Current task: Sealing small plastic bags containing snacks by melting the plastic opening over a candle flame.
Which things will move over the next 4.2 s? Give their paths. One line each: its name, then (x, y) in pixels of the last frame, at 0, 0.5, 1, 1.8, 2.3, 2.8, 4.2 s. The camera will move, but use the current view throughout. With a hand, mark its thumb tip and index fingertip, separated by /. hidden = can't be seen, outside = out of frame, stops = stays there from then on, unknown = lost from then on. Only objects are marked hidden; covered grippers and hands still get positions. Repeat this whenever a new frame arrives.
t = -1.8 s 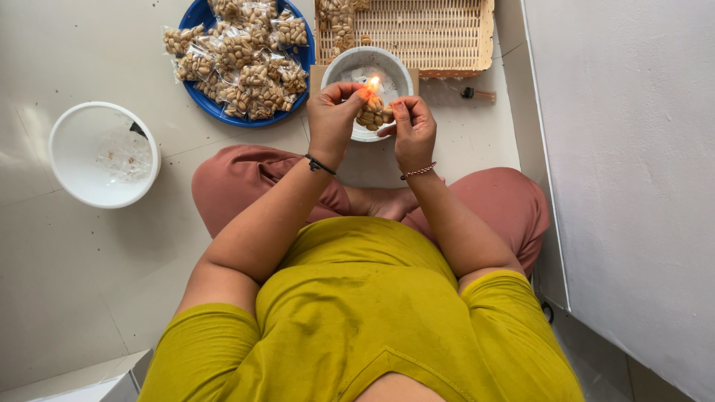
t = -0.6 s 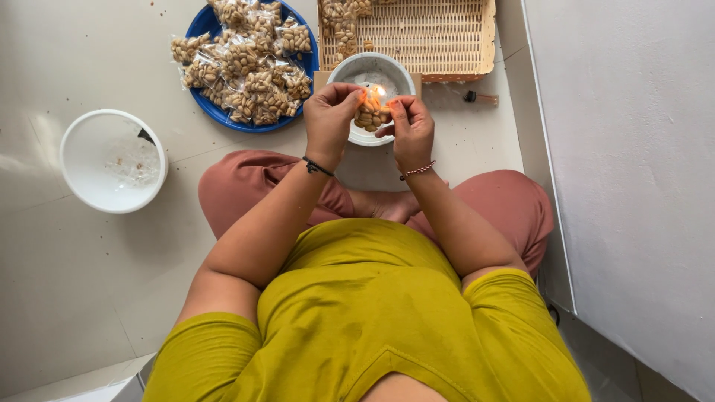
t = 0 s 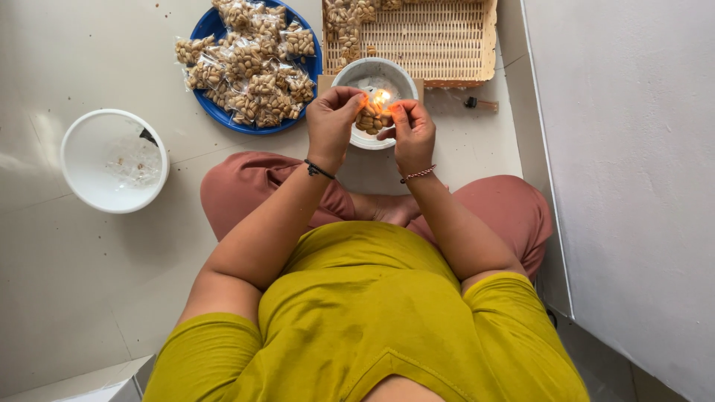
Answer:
small clear bag of peanuts: (373, 117) (374, 134) (374, 133) (362, 112) (359, 108) stops
left hand: (364, 97)/(363, 94) (372, 119)/(371, 115) (384, 125)/(379, 117) (363, 103)/(362, 100) (363, 102)/(361, 94) (369, 106)/(362, 95) (364, 97)/(356, 91)
right hand: (399, 104)/(391, 108) (393, 121)/(389, 125) (390, 120)/(387, 123) (411, 113)/(408, 112) (423, 110)/(418, 110) stops

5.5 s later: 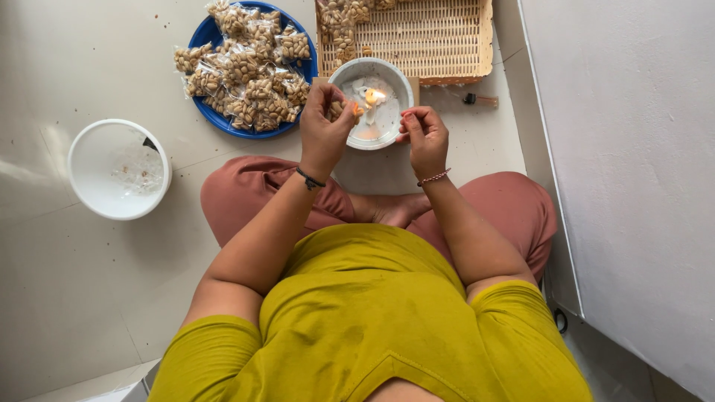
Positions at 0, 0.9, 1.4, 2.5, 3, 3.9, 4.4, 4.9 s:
small clear bag of peanuts: (344, 111) (364, 138) (358, 110) (356, 105) (347, 101) (356, 105) (346, 102) (358, 106)
left hand: (352, 104)/(342, 101) (364, 125)/(361, 123) (364, 99)/(359, 95) (361, 100)/(355, 95) (354, 91)/(346, 89) (360, 99)/(353, 93) (345, 86)/(337, 86) (361, 100)/(354, 92)
right hand: (411, 113)/(405, 115) (379, 123)/(378, 126) (409, 107)/(401, 106) stops

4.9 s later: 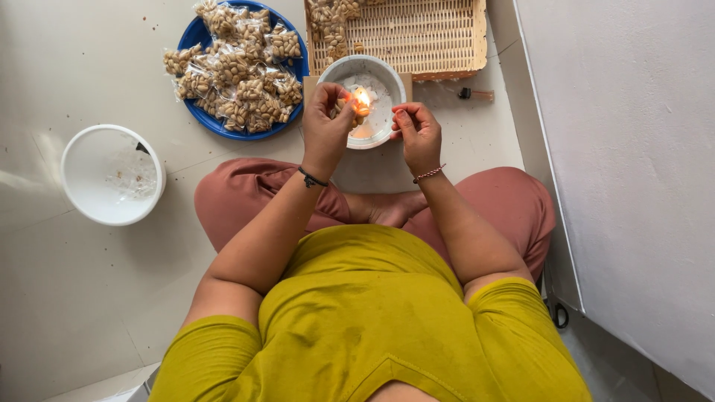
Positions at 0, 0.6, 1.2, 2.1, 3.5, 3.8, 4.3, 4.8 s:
small clear bag of peanuts: (352, 109) (351, 133) (341, 143) (285, 129) (200, 72) hidden hidden hidden
small clear bag of peanuts: (334, 40) (334, 40) (334, 40) (334, 40) (334, 40) (334, 40) (337, 36) (391, 7)
left hand: (355, 103)/(348, 96) (361, 128)/(354, 124) (357, 144)/(351, 128) (285, 126)/(281, 122) (220, 59)/(179, 54) (215, 55)/(171, 48) (211, 52)/(174, 39) (205, 55)/(169, 46)
right hand: (402, 110)/(395, 111) (368, 129)/(369, 131) (363, 142)/(362, 143) (385, 176)/(387, 176) (413, 60)/(413, 64) (352, 30)/(353, 27) (337, 29)/(340, 25) (392, 2)/outside

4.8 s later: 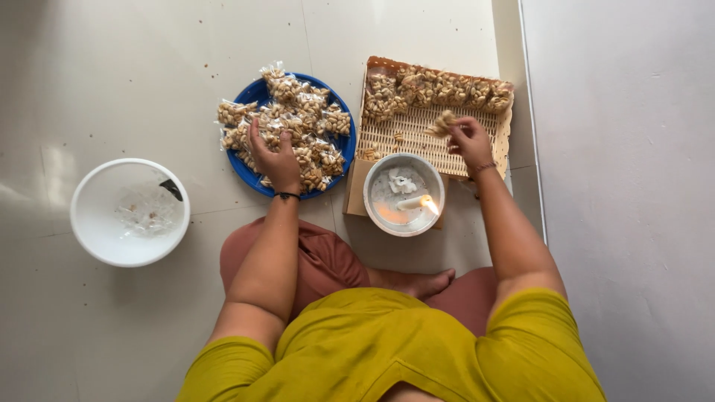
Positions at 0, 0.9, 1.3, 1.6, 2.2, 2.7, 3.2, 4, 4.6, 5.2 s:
small clear bag of peanuts: (442, 124) (432, 255) (419, 261) (414, 263) (410, 251) (413, 248) (413, 257) (414, 247) (413, 257) (409, 259)
left hand: (283, 130)/(255, 117) (436, 291)/(443, 245) (426, 279)/(432, 265) (427, 284)/(433, 263) (416, 259)/(421, 245) (423, 252)/(426, 241) (422, 254)/(425, 248) (420, 244)/(425, 240) (427, 256)/(424, 245) (423, 253)/(420, 250)
right hand: (448, 123)/(453, 121) (446, 266)/(451, 260) (434, 283)/(438, 280) (432, 281)/(433, 273) (423, 273)/(419, 265) (434, 265)/(436, 262) (436, 269)/(436, 264) (441, 250)/(440, 251) (438, 256)/(436, 259) (426, 252)/(426, 249)

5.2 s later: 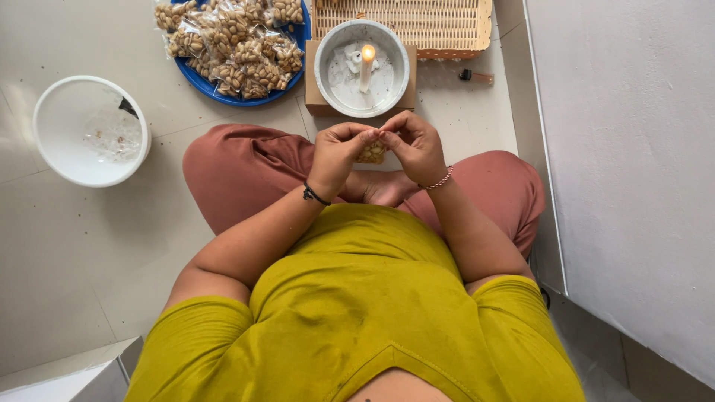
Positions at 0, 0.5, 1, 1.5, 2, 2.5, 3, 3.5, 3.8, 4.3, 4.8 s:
right hand: (381, 133)/(382, 131) (383, 131)/(385, 130) (382, 132)/(383, 132) (381, 138)/(382, 133) (386, 137)/(385, 126) (389, 137)/(388, 132) (391, 139)/(384, 141) (387, 142)/(376, 143) (390, 139)/(385, 135) (383, 141)/(385, 146) (387, 139)/(388, 144)

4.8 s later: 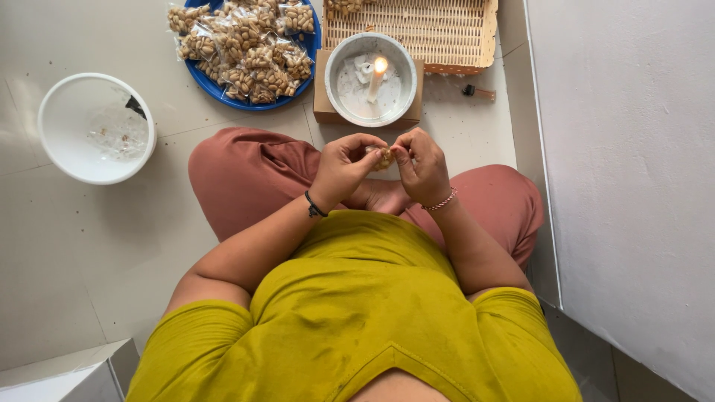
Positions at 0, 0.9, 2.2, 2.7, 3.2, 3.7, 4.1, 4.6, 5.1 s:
small clear bag of peanuts: (382, 159) (374, 148) (376, 108) (380, 105) stops
left hand: (386, 153)/(389, 148) (367, 130)/(369, 126) (372, 85)/(367, 84) (376, 81)/(372, 80) (377, 79)/(372, 78) (376, 78)/(373, 75) (379, 77)/(374, 78) (375, 77)/(371, 76) (369, 80)/(370, 77)
right hand: (394, 145)/(394, 150) (394, 133)/(391, 139) (402, 99)/(395, 102) (404, 97)/(398, 99) (405, 96)/(398, 98) (404, 93)/(397, 96) (406, 95)/(399, 97) (404, 92)/(398, 95) (399, 99)/(396, 96)

